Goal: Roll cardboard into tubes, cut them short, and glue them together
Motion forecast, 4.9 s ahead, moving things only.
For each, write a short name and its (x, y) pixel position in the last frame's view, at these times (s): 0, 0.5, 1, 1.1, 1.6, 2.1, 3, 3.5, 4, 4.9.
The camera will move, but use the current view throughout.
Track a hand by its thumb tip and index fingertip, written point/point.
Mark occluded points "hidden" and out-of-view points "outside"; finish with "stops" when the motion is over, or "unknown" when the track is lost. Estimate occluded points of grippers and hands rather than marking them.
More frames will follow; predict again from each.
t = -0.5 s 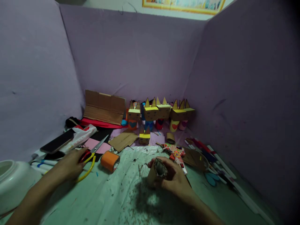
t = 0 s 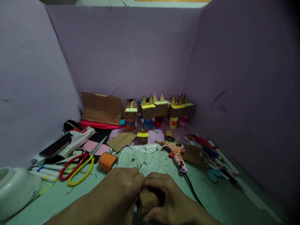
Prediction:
long brown cardboard tube: (149, 200) (142, 197) (147, 186) (147, 181) (149, 170) (111, 148) (102, 147) stops
short brown cardboard tube: (170, 134) (170, 134) (170, 134) (170, 134) (170, 134) (170, 134) (161, 143) (149, 179) (142, 174) (144, 188)
left hand: (136, 199)/(140, 199) (137, 192)/(142, 186) (141, 181)/(147, 165) (137, 175)/(140, 168) (149, 177)/(149, 166) (123, 151)/(120, 142) (95, 143)/(99, 135) (141, 189)/(149, 175) (143, 186)/(143, 181) (149, 202)/(144, 197)
right hand: outside/(137, 196) (138, 211)/(135, 196) (149, 196)/(140, 178) (150, 192)/(141, 175) (144, 187)/(143, 169) (154, 168)/(153, 154) (156, 149)/(157, 138) (140, 197)/(142, 171) (142, 191)/(144, 164) (151, 195)/(149, 200)

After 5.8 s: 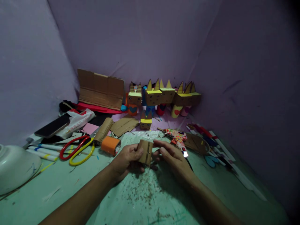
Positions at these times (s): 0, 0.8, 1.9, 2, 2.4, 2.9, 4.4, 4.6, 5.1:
short brown cardboard tube: (145, 153) (154, 145) (157, 149) (158, 150) (155, 152) (154, 151) (159, 149) (157, 150) (159, 146)
short orange-covered tube: (111, 146) (111, 146) (111, 146) (111, 146) (115, 145) (141, 151) (134, 141) (134, 140) (129, 139)
left hand: (148, 149)/(151, 151) (148, 155)/(145, 145) unknown
right hand: (159, 149)/(153, 142) (158, 150)/(154, 147) (158, 152)/(160, 148) (157, 151)/(163, 144) (153, 161)/(155, 136) (149, 160)/(150, 143) (163, 144)/(157, 143) (162, 146)/(157, 143) (165, 141)/(162, 142)

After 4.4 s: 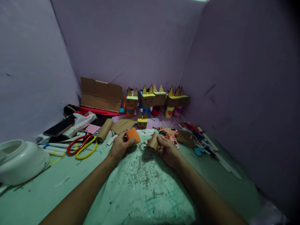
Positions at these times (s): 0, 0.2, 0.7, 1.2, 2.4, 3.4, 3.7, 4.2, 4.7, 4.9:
short brown cardboard tube: (154, 142) (153, 143) (154, 140) (150, 144) (143, 145) stops
short orange-covered tube: (133, 136) (132, 135) (129, 134) (136, 139) (139, 138) (141, 142) (141, 141) (153, 131) (175, 117) (181, 113)
left hand: (137, 138)/(135, 136) (135, 136)/(133, 134) (132, 137)/(127, 129) (148, 151)/(149, 156) (141, 144)/(138, 133) (140, 150)/(137, 141) (136, 150)/(138, 140) (137, 148)/(135, 132) (133, 141)/(131, 133) (132, 141)/(129, 133)
right hand: (156, 136)/(152, 137) (156, 137)/(152, 137) (159, 134)/(156, 136) (151, 140)/(147, 144) (149, 145)/(152, 135) (144, 152)/(145, 137) (145, 151)/(145, 137) (156, 141)/(159, 128) unknown

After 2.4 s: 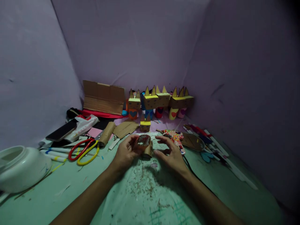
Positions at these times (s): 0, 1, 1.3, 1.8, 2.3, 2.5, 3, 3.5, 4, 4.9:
long brown cardboard tube: (106, 134) (106, 134) (106, 134) (106, 134) (106, 134) (106, 134) (106, 134) (106, 134) (104, 138) (138, 136)
short orange-covered tube: (142, 143) (144, 148) (144, 147) (157, 136) (180, 120) (186, 115) hidden hidden hidden (185, 114)
left hand: (145, 150)/(141, 138) (143, 156)/(141, 146) (139, 156)/(141, 145) (140, 154)/(138, 137) (136, 146)/(134, 137) (135, 146)/(131, 137) (131, 147)/(130, 143) (130, 146)/(129, 143) (132, 146)/(133, 144) (129, 135)/(125, 131)
right hand: (153, 151)/(155, 139) (148, 159)/(149, 142) (149, 157)/(148, 142) (160, 147)/(163, 132) unknown

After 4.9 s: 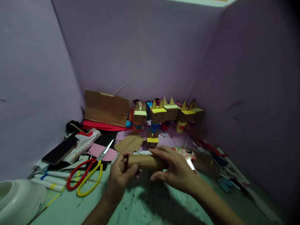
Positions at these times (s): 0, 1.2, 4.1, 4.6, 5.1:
long brown cardboard tube: (148, 162) (136, 154) hidden hidden (132, 158)
large creased cardboard sheet: (107, 109) (107, 109) (107, 111) (104, 100) (100, 71)
left hand: (140, 165)/(133, 156) (133, 157)/(126, 149) unknown
right hand: (150, 179)/(148, 150) (163, 172)/(161, 160) (117, 101)/(118, 97) (115, 93)/(117, 91) (120, 79)/(122, 78)

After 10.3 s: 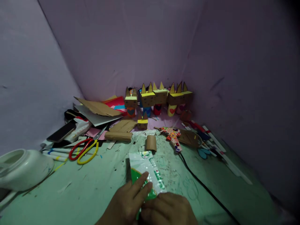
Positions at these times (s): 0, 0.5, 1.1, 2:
green and white printed cardboard piece: (146, 178) (147, 187) (145, 184) (147, 187)
left hand: (140, 207)/(152, 186) (125, 216)/(150, 191) (136, 211)/(145, 207) (134, 211)/(140, 201)

